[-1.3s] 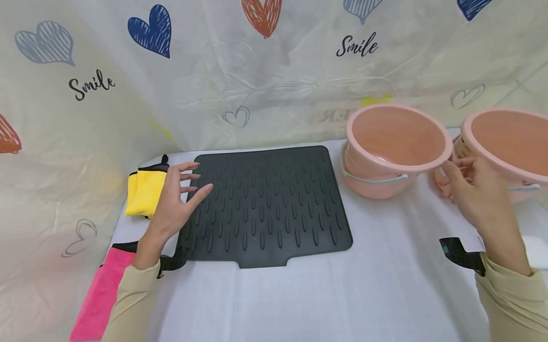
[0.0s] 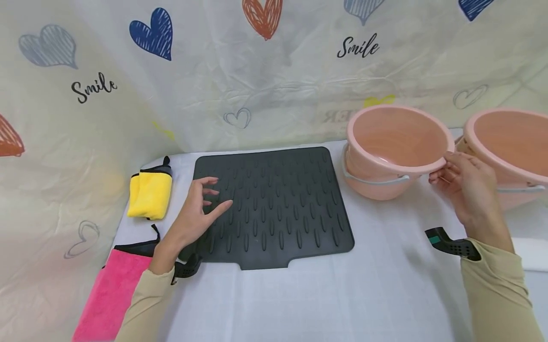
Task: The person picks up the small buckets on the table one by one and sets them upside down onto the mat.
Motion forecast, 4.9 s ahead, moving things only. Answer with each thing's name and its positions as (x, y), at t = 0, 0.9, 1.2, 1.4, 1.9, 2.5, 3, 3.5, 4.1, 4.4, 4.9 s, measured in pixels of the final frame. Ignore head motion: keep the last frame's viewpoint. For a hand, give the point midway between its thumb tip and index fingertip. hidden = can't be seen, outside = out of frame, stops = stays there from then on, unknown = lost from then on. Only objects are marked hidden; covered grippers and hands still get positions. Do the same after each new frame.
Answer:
small pink bucket: (395, 153) (397, 155) (396, 154) (394, 154) (395, 155) (394, 154) (388, 149) (362, 140) (330, 129) (313, 127) (301, 128)
left hand: (228, 192) (235, 196) (237, 197) (238, 197) (239, 198) (240, 201) (238, 197) (238, 191) (242, 187) (242, 175) (241, 168)
right hand: (453, 153) (456, 148) (454, 147) (453, 145) (454, 145) (455, 141) (452, 134) unknown

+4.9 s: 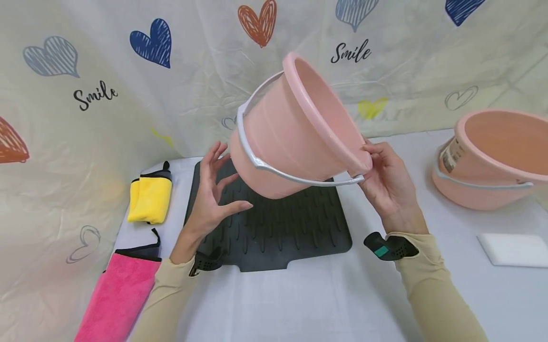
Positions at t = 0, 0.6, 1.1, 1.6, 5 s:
small pink bucket: (296, 131) (282, 144) (272, 146) (262, 146) (253, 154)
left hand: (238, 170) (243, 174) (232, 177) (230, 176) (216, 178)
right hand: (368, 137) (353, 141) (341, 145) (333, 149) unknown

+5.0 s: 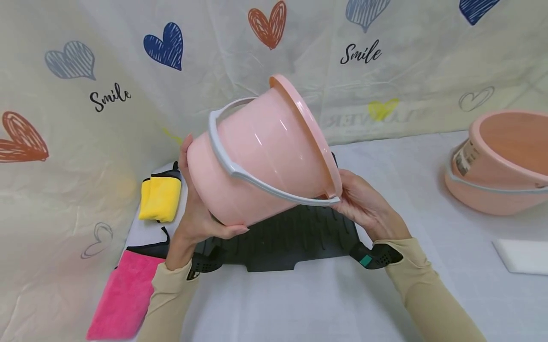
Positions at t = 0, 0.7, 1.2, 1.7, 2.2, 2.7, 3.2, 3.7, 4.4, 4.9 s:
small pink bucket: (262, 155) (257, 154) (241, 154) (212, 146) (204, 143) (205, 156) (217, 174) (226, 184) stops
left hand: (225, 178) (222, 176) (208, 170) (183, 161) (188, 156) (199, 161) (213, 170) (221, 171) (225, 172) (234, 172)

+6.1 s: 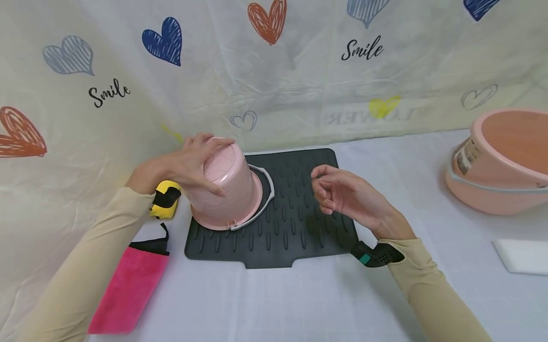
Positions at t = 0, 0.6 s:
right hand: (325, 180) (349, 172)

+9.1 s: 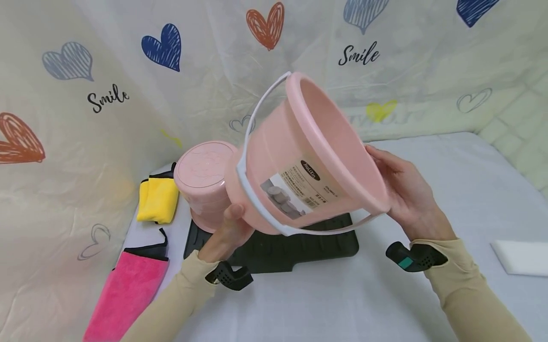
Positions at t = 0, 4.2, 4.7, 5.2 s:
pink bucket with label: (304, 159) (294, 140) (289, 125) (304, 153)
left hand: (257, 196) (252, 164) (267, 146) (303, 170)
right hand: (373, 146) (355, 158) (376, 162) (392, 168)

